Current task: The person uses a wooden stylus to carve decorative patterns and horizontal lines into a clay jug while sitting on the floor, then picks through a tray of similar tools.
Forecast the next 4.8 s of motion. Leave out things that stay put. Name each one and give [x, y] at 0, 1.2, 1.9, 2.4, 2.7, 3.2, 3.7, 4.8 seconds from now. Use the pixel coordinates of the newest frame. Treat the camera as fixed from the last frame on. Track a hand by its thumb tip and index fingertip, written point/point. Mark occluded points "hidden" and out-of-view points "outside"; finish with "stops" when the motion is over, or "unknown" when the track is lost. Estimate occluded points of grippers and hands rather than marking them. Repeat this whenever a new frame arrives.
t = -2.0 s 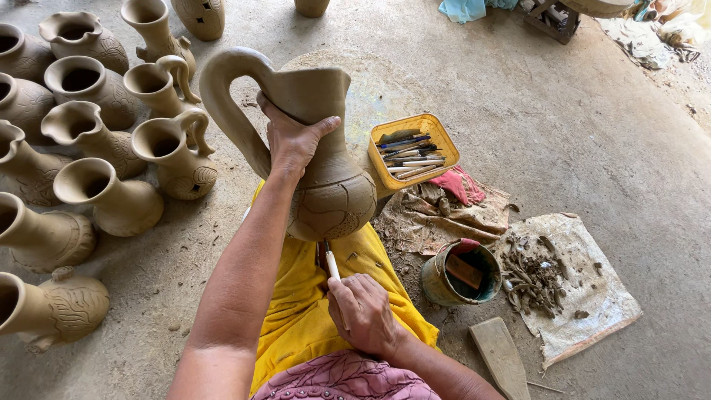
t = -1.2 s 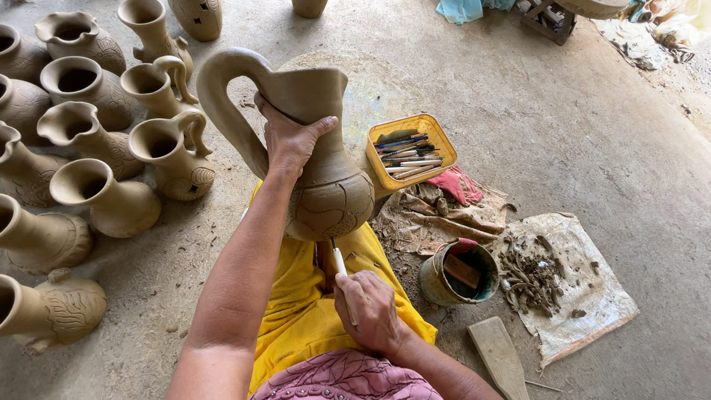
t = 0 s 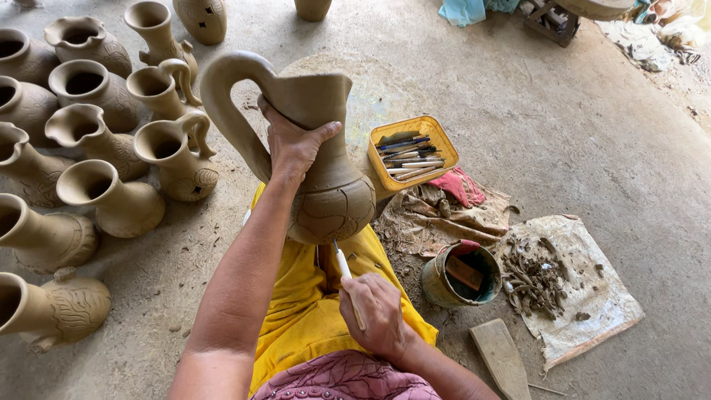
clay jug with spout and large handle: [322, 162] [322, 163] [322, 164] [322, 164] [317, 164] [314, 167] [317, 173] [328, 177]
white wooden carving stylus: [349, 286] [366, 282] [363, 281] [357, 279] [412, 236] [394, 181] [365, 192] [384, 211]
left hand: [340, 131]/[255, 95] [339, 130]/[258, 94] [339, 133]/[257, 94] [339, 134]/[258, 95] [337, 131]/[257, 93] [336, 136]/[284, 110] [353, 155]/[250, 113] [355, 182]/[272, 121]
right hand: [342, 290]/[345, 280] [360, 285]/[363, 277] [358, 286]/[362, 279] [352, 285]/[354, 277] [412, 258]/[411, 247] [394, 185]/[387, 179] [371, 191]/[361, 186] [386, 203]/[380, 194]

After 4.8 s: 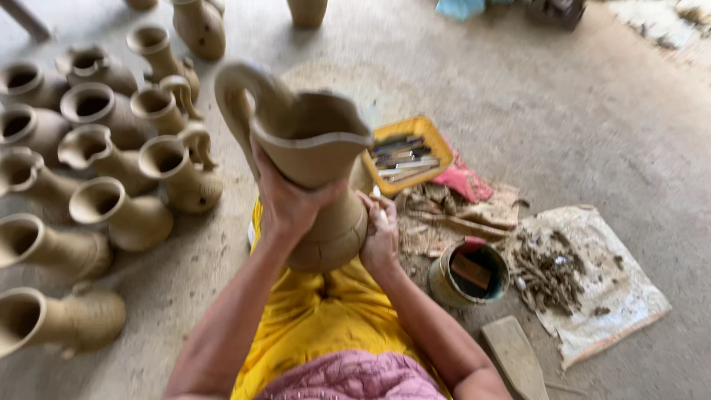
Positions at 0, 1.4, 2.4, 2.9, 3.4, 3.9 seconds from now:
white wooden carving stylus: [378, 213] [345, 293] [345, 296] [342, 293] stops
left hand: [341, 187]/[254, 134] [342, 174]/[258, 122] stops
right hand: [379, 206]/[373, 197] [343, 300]/[346, 292] [337, 309]/[337, 292] [336, 298]/[339, 292] stops

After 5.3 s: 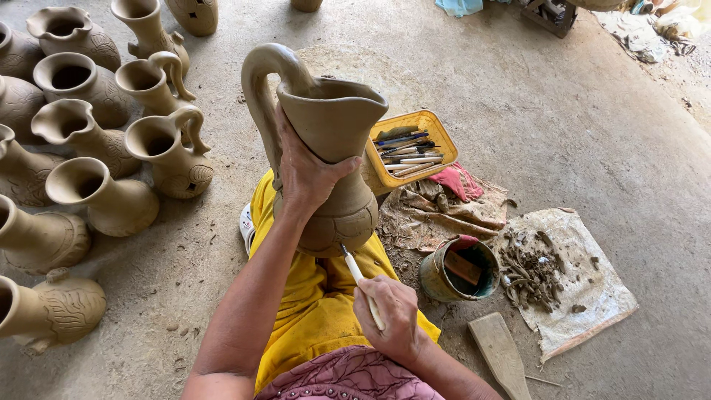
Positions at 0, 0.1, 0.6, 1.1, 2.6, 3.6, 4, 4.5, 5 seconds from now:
white wooden carving stylus: [362, 287] [359, 285] [354, 289] [361, 286] [371, 282] [377, 277] [380, 280] [377, 279] [373, 281]
right hand: [357, 290]/[361, 285] [353, 288]/[359, 282] [348, 292]/[354, 287] [355, 290]/[361, 286] [365, 283]/[370, 280] [373, 277]/[379, 275] [377, 280]/[383, 276] [372, 281]/[378, 277] [368, 282]/[374, 281]

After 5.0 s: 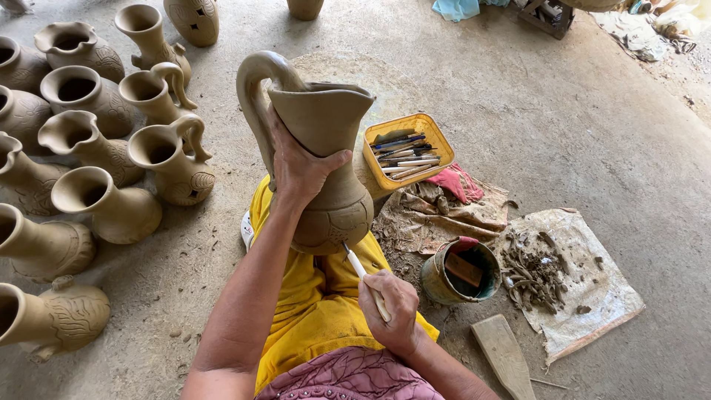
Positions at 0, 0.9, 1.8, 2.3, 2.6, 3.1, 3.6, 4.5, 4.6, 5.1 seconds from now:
white wooden carving stylus: [367, 282] [365, 279] [378, 277] [371, 281] [379, 283] [380, 277] [381, 279] [378, 283] [375, 279] [372, 287]
right hand: [362, 283]/[368, 283] [362, 282]/[368, 279] [377, 278]/[382, 278] [367, 281]/[372, 279] [375, 284]/[381, 283] [377, 275]/[383, 276] [380, 280]/[386, 281] [377, 286]/[383, 285] [374, 283]/[380, 283] [372, 291]/[377, 291]

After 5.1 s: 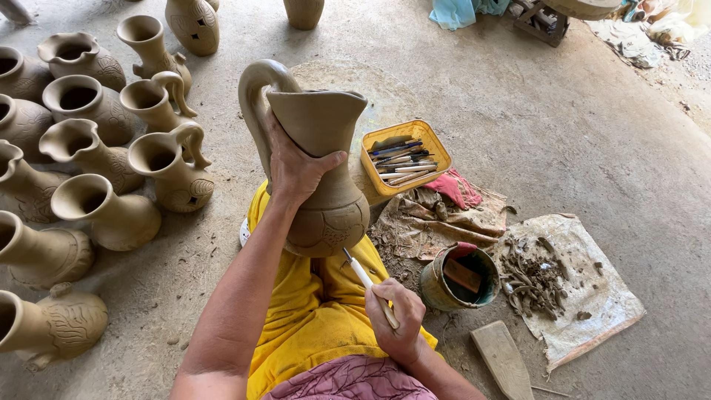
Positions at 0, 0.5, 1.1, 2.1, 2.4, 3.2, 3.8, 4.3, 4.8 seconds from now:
white wooden carving stylus: [370, 288] [365, 293] [364, 293] [354, 287] [352, 297] [348, 288] [361, 292] [352, 287] [364, 286]
right hand: [370, 291]/[376, 291] [364, 295]/[371, 297] [362, 297]/[369, 298] [357, 287]/[344, 283] [357, 302]/[353, 280] [355, 283]/[344, 284] [365, 299]/[357, 285] [359, 319]/[352, 281] [369, 303]/[368, 279]

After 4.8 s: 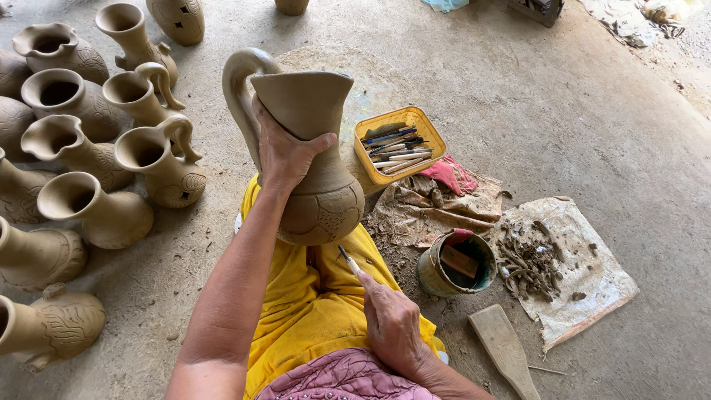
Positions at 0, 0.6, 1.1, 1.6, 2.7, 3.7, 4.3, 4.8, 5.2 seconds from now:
right hand: [366, 293]/[363, 270] [360, 285]/[358, 260] [359, 288]/[357, 265] [361, 286]/[359, 264] [368, 279]/[367, 259] [369, 280]/[367, 261] [368, 285]/[365, 265] [363, 286]/[360, 266] [375, 282]/[372, 263]

